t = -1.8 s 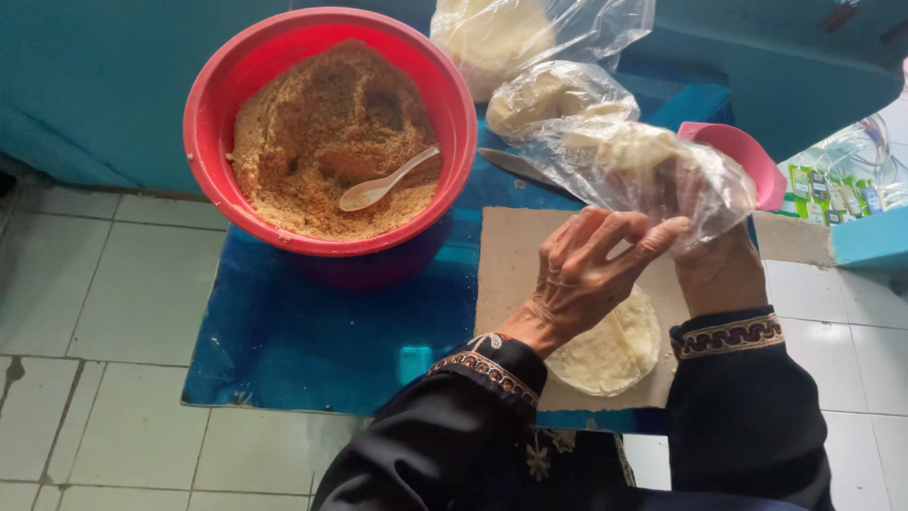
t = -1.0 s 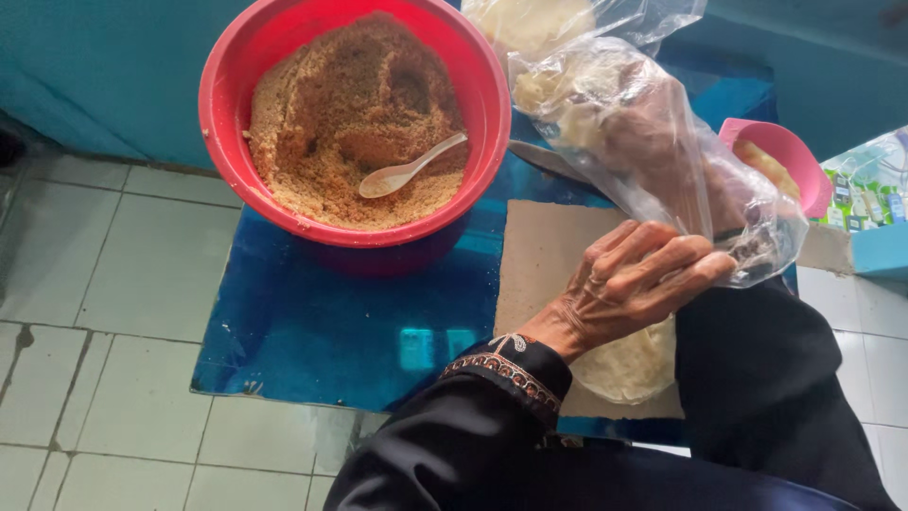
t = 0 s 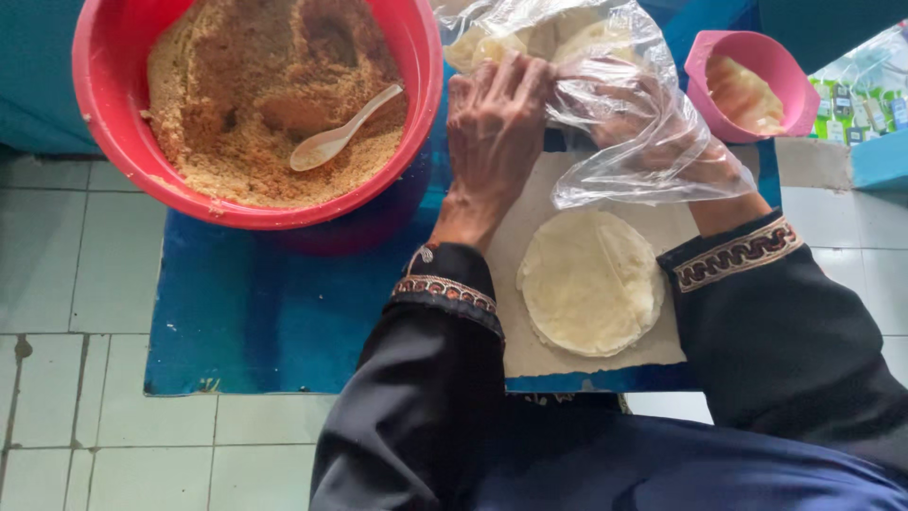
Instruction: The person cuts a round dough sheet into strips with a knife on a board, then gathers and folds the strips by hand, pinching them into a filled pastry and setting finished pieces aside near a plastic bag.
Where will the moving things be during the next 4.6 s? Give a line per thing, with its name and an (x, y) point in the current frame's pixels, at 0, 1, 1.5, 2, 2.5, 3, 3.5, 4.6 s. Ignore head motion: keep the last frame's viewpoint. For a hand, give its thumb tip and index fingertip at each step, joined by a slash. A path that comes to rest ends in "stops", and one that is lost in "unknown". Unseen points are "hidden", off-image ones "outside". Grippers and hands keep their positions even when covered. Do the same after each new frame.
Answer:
kitchen knife with dark handle: (579, 139) (579, 139) (568, 99) (620, 140) (763, 339) (698, 355) (663, 334) (719, 359)
clear plastic bag of dough scraps: (603, 92) (589, 52) (616, 89) (650, 134) stops
left hand: (549, 89)/(550, 58) (583, 101)/(586, 19) unknown
right hand: (587, 134)/(562, 81) (628, 31)/(625, 8) (618, 125)/(603, 96) (636, 160)/(649, 141) (740, 418)/(742, 380) (709, 439)/(719, 366) (675, 416)/(686, 342) (702, 446)/(735, 386)

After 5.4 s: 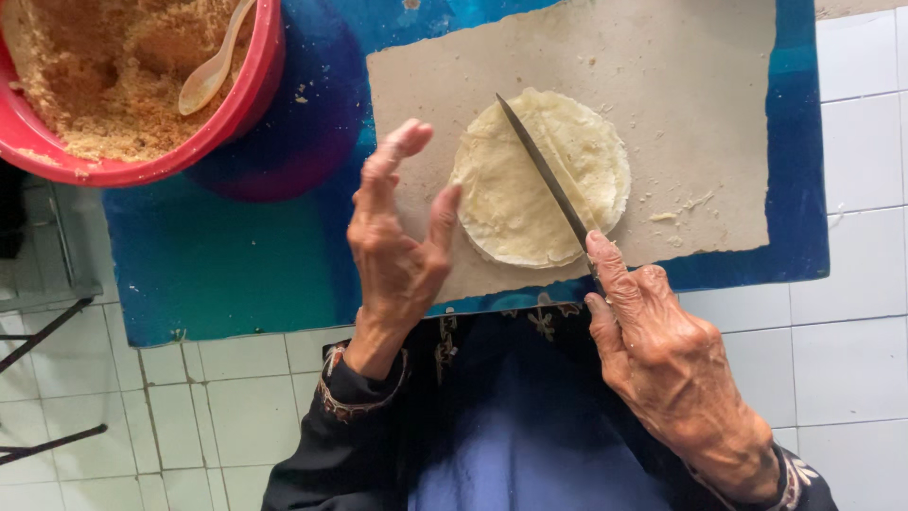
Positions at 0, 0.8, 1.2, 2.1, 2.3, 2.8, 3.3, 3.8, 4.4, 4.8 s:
kitchen knife with dark handle: (565, 207) (558, 206) (558, 202) (553, 204) (542, 193) (550, 209) (559, 228) (592, 300) (597, 315) (595, 310)
left hand: (463, 189)/(410, 133) (512, 229)/(512, 173) (529, 221)/(516, 151) (534, 225)/(517, 161) (530, 225)/(514, 158) (542, 239)/(533, 194) (548, 236)/(529, 190) (541, 240)/(524, 194) (542, 255)/(526, 200) (541, 256)/(524, 200)
right hand: (594, 303)/(600, 229) (586, 312)/(589, 238) (581, 308)/(593, 232) (587, 303)/(579, 233) (573, 294)/(567, 225) (579, 302)/(572, 239) (587, 328)/(583, 265) (619, 410)/(620, 350) (624, 422)/(628, 368) (622, 417)/(626, 362)

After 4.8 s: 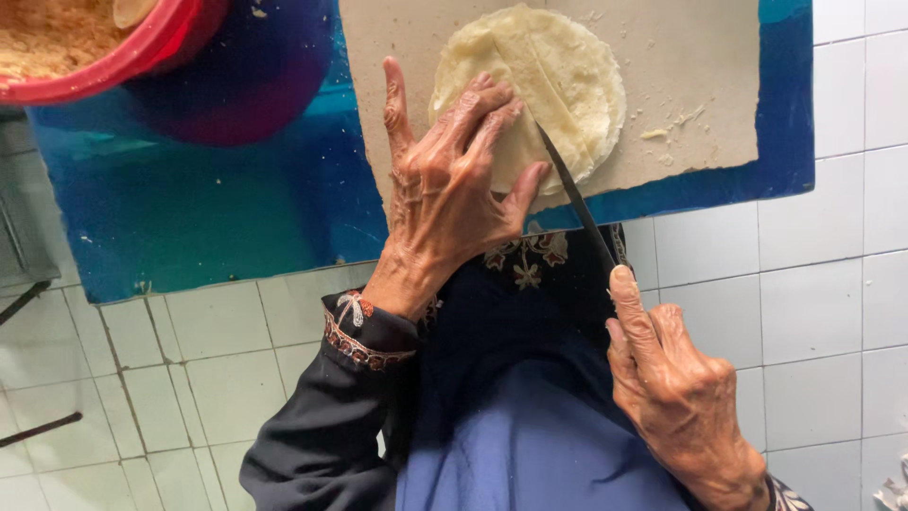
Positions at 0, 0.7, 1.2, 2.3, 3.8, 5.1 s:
kitchen knife with dark handle: (589, 223) (600, 220) (576, 172) (564, 100) (559, 132) (574, 154)
left hand: (536, 167)/(518, 104) (538, 164)/(515, 99) (540, 162)/(502, 61) (545, 161)/(493, 63) (544, 165)/(491, 67) (484, 61)/(462, 33)
right hand: (617, 327)/(622, 268) (630, 329)/(641, 261) (604, 284)/(614, 214) (602, 201)/(597, 116) (597, 237)/(591, 166) (613, 256)/(618, 182)

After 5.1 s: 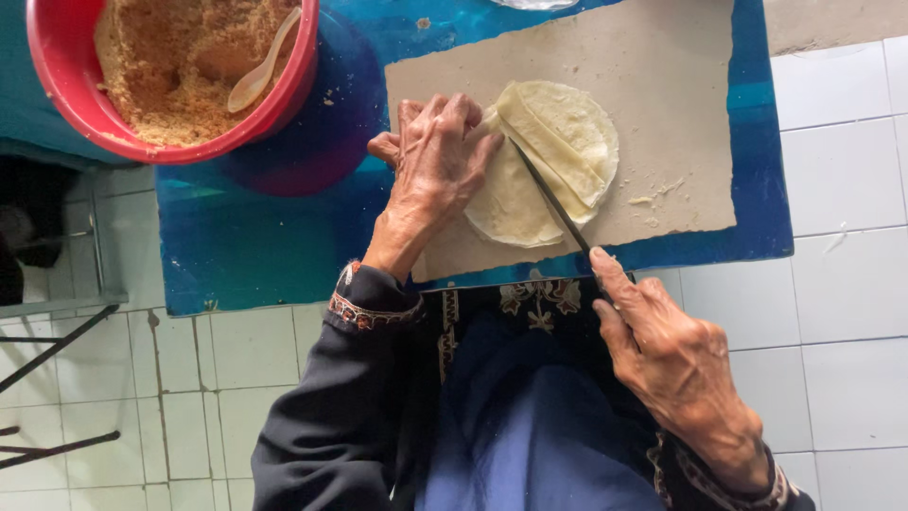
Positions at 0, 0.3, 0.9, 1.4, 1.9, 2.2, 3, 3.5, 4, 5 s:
kitchen knife with dark handle: (565, 220) (542, 178) (554, 185) (550, 187) (548, 184) (538, 168) (542, 171) (575, 228) (585, 236) (605, 214)
larger cut piece of dough sheets: hidden hidden hidden hidden hidden hidden (494, 183) (504, 190) (455, 125) (473, 150)
left hand: (494, 143)/(477, 122) (495, 139)/(479, 115) (502, 141)/(499, 122) (498, 142)/(489, 112) (493, 136)/(494, 120) (495, 145)/(493, 130) (489, 174)/(467, 140) (495, 155)/(469, 136) (453, 113)/(449, 100) (450, 151)/(414, 117)
right hand: (600, 310)/(600, 245) (572, 264)/(566, 198) (583, 277)/(583, 213) (583, 276)/(581, 209) (583, 267)/(570, 202) (579, 258)/(562, 189) (574, 253)/(570, 188) (615, 322)/(612, 261) (620, 333)/(623, 271) (614, 319)/(633, 251)

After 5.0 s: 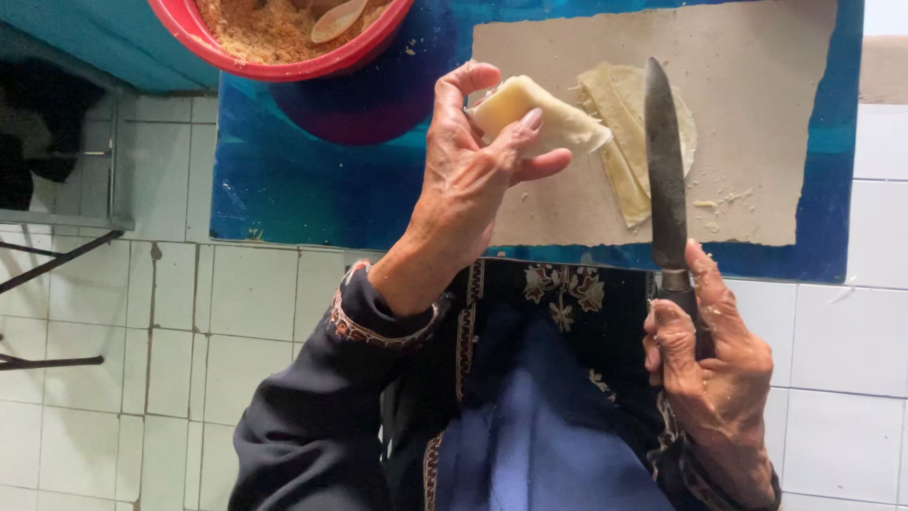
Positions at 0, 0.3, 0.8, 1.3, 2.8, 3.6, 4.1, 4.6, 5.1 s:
kitchen knife with dark handle: (668, 206) (645, 216) (595, 224) (559, 223) (548, 218) (534, 200) (537, 213) (556, 257) (553, 240)
larger cut piece of dough sheets: (546, 121) (541, 160) (534, 168) (538, 165) (561, 165) stops
left hand: (535, 114)/(500, 75) (514, 168)/(485, 134) (498, 183)/(458, 141) (471, 188)/(423, 129) (513, 201)/(511, 165) (510, 203)/(511, 176) stops
right hand: (658, 309)/(688, 247) (643, 315)/(669, 252) (610, 309)/(631, 250) (581, 305)/(589, 243) (576, 305)/(578, 247) (565, 300)/(558, 238) (568, 307)/(561, 248) (583, 360)/(586, 303) (577, 319)/(573, 265)

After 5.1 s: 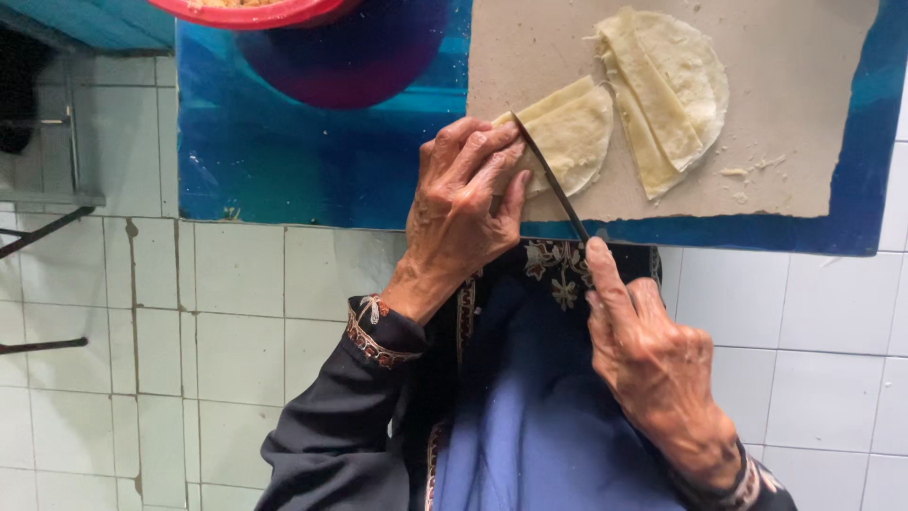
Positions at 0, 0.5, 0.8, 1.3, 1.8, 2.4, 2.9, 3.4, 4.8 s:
kitchen knife with dark handle: (569, 212) (574, 192) (587, 199) (817, 53) (830, 62) (824, 64) (831, 62) (859, 56) (778, 33)
small wedge of dough sheets: (514, 159) (505, 160) (504, 158) (508, 161) (526, 150) (593, 113) (596, 113) outside (518, 16)
larger cut piece of dough sheets: (570, 132) (570, 132) (570, 132) (570, 132) (570, 132) (570, 132) (573, 142) (538, 22) (524, 42)
left hand: (522, 178)/(524, 140) (524, 180)/(503, 117) (493, 168)/(467, 117) (491, 166)/(480, 137) (517, 158)/(509, 141) (583, 137)/(554, 101) (577, 135)/(568, 93) (585, 23)/outside (640, 228)/(654, 143)
right hand: (593, 296)/(592, 239) (583, 289)/(602, 221) (601, 294)/(618, 226) (774, 119)/(823, 57) (782, 132)/(837, 68) (771, 135)/(827, 72) (776, 134)/(834, 68) (793, 134)/(860, 69) (741, 135)/(774, 85)

